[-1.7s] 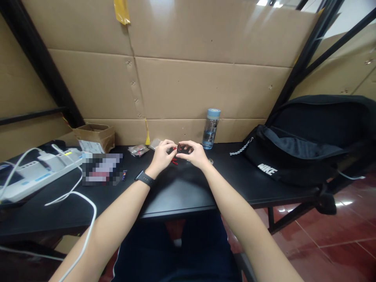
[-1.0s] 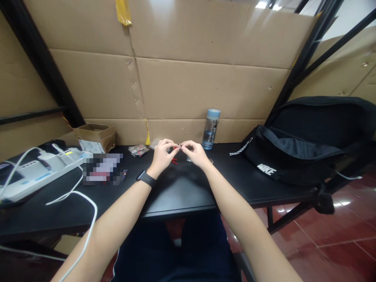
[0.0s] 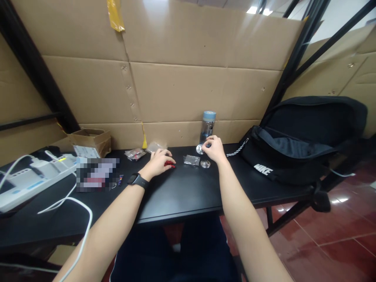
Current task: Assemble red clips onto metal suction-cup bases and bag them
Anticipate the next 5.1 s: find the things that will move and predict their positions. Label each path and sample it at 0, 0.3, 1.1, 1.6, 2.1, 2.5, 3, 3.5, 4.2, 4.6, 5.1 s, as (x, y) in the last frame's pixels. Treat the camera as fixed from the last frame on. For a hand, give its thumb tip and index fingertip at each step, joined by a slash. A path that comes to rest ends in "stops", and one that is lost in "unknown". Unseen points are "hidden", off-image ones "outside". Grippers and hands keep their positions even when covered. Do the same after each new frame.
shiny metal disc base: (200, 149) (205, 154) (184, 174) (179, 178) stops
small red clip: (204, 146) (199, 152) (184, 170) (180, 175) stops
shiny metal disc base: hidden hidden hidden (204, 163) (204, 164) (198, 147) (179, 152) stops
small red clip: hidden hidden (169, 149) (172, 154) (174, 155) (175, 153) stops
left hand: (171, 166)/(175, 164) (173, 166)/(172, 168) (171, 150)/(171, 148) (174, 155)/(173, 155) (176, 156)/(175, 156) (177, 154)/(177, 154) (178, 154)/(178, 153) (178, 155)/(178, 156) (178, 155)/(178, 156) (177, 155)/(179, 156) (176, 152)/(177, 153)
right hand: (203, 146)/(203, 148) (209, 151)/(209, 152) (186, 167)/(185, 168) (204, 166)/(202, 157) (206, 169)/(204, 162) (196, 155)/(196, 143) (178, 162)/(178, 149) (177, 163)/(178, 150) (177, 161)/(179, 149) (177, 162)/(180, 151) (178, 158)/(180, 152)

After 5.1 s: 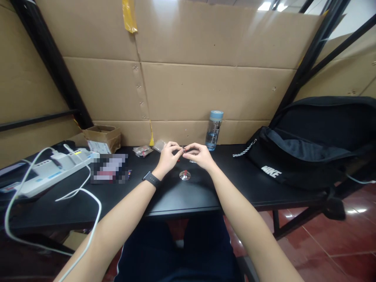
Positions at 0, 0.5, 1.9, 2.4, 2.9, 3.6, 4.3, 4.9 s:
shiny metal disc base: (185, 175) (185, 175) (185, 175) (184, 175) (186, 166) (185, 151) (182, 164) (179, 164)
small red clip: (185, 173) (185, 173) (185, 173) (186, 173) (188, 165) hidden hidden (183, 163)
shiny metal disc base: (184, 150) (185, 151) (187, 157) (177, 155) (178, 154) (184, 151) (180, 163) (178, 163)
small red clip: (182, 150) (183, 151) (186, 156) (175, 155) (176, 154) (181, 150) (178, 161) (176, 160)
left hand: (182, 150)/(183, 151) (184, 151)/(184, 154) (185, 157)/(185, 156) (178, 154)/(178, 155) (176, 151)/(177, 153) (183, 149)/(181, 149) (180, 165)/(179, 160) (177, 164)/(177, 156)
right hand: (184, 156)/(186, 150) (186, 152)/(185, 151) (188, 152)/(188, 154) (185, 170)/(185, 166) (188, 166)/(188, 166) (185, 153)/(186, 154) (183, 166)/(180, 161) (180, 171)/(177, 162)

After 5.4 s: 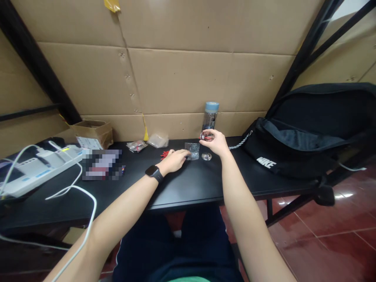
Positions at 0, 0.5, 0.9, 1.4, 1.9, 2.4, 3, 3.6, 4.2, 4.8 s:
shiny metal disc base: (203, 136) (195, 153) (196, 158) (194, 160) (192, 162) (191, 163) (188, 164) (183, 164) (180, 161) (180, 157)
small red clip: (207, 137) (199, 152) (198, 155) (196, 157) (195, 159) (193, 160) (190, 160) hidden hidden hidden
shiny metal disc base: (202, 136) (194, 154) (194, 159) (193, 161) (191, 163) (190, 164) (186, 164) (182, 165) (178, 162) (179, 158)
small clear plastic bag: (192, 151) (190, 157) (188, 159) (187, 163) (185, 164) (184, 165) (182, 165) (177, 168) (175, 163) (171, 154)
left hand: (185, 158)/(192, 155) (186, 164)/(188, 164) (191, 166)/(190, 163) (190, 168)/(184, 166) (190, 171)/(185, 163) (190, 170)/(184, 163) (189, 170)/(184, 161) (188, 165)/(183, 154) (185, 155)/(183, 149) (180, 147)/(179, 145)
right hand: (201, 142)/(203, 133) (198, 160)/(196, 152) (198, 164)/(195, 157) (199, 166)/(195, 160) (196, 169)/(193, 161) (195, 168)/(190, 160) (192, 165)/(191, 159) (193, 165)/(192, 160) (189, 156)/(188, 150) (188, 147)/(186, 141)

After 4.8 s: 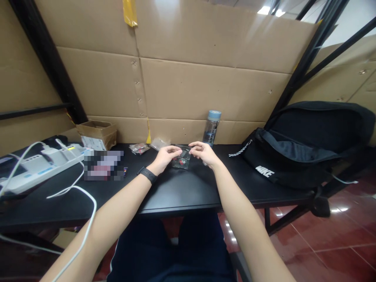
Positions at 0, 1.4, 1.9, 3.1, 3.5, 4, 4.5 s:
small clear plastic bag: (181, 158) (186, 163) (189, 167) (189, 164) (187, 161) (186, 163) (182, 156)
left hand: (182, 151)/(181, 150) (180, 159)/(182, 159) (184, 166)/(186, 166) (188, 165)/(189, 163) (185, 157)/(187, 157) (185, 159)/(186, 160) (179, 154)/(180, 155)
right hand: (190, 152)/(188, 146) (192, 159)/(190, 158) (190, 163)/(190, 163) (192, 165)/(190, 163) (189, 159)/(187, 158) (188, 162)/(187, 161) (187, 154)/(187, 145)

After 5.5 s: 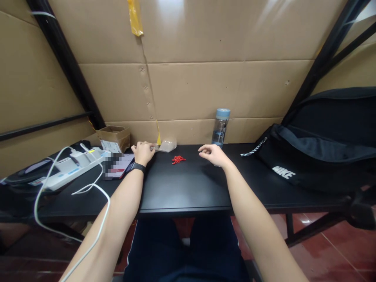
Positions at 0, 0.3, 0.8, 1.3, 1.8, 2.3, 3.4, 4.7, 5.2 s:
small clear plastic bag: hidden hidden hidden hidden (167, 145) (176, 145) (194, 166) stops
shiny metal disc base: hidden hidden hidden hidden hidden (217, 162) (210, 150) (191, 148) (191, 149)
left hand: (154, 148)/(155, 148) (158, 148)/(160, 147) (156, 151)/(158, 146) (174, 152)/(176, 143) (168, 148)/(168, 141) (178, 147)/(181, 146) (175, 163)/(172, 164) (189, 150)/(190, 149) (190, 149)/(190, 149)
right hand: (200, 155)/(198, 153) (200, 155)/(199, 154) (200, 156)/(199, 156) (200, 156)/(199, 155) (200, 156)/(199, 155) (217, 158)/(216, 154) (211, 156)/(211, 149) (192, 156)/(191, 144) (191, 156)/(190, 144)

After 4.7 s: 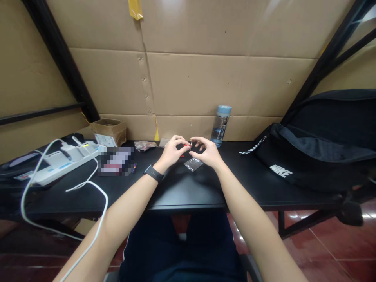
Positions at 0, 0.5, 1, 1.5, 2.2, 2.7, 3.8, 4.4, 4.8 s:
shiny metal disc base: (192, 145) (192, 145) (191, 146) (191, 145) (190, 150) (189, 152) (180, 179) stops
small red clip: (187, 145) (188, 145) (188, 147) (189, 145) (191, 149) (192, 149) (180, 177) stops
left hand: (189, 146)/(190, 145) (190, 146)/(190, 146) (188, 147)/(190, 147) (189, 146)/(190, 145) (192, 154)/(193, 145) (192, 151)/(193, 150) (180, 170)/(186, 162) (177, 160)/(177, 158) (179, 151)/(178, 152)
right hand: (191, 152)/(191, 140) (191, 153)/(190, 141) (189, 152)/(190, 143) (192, 147)/(191, 147) (194, 150)/(193, 151) (194, 149)/(193, 150) (215, 164)/(211, 154) stops

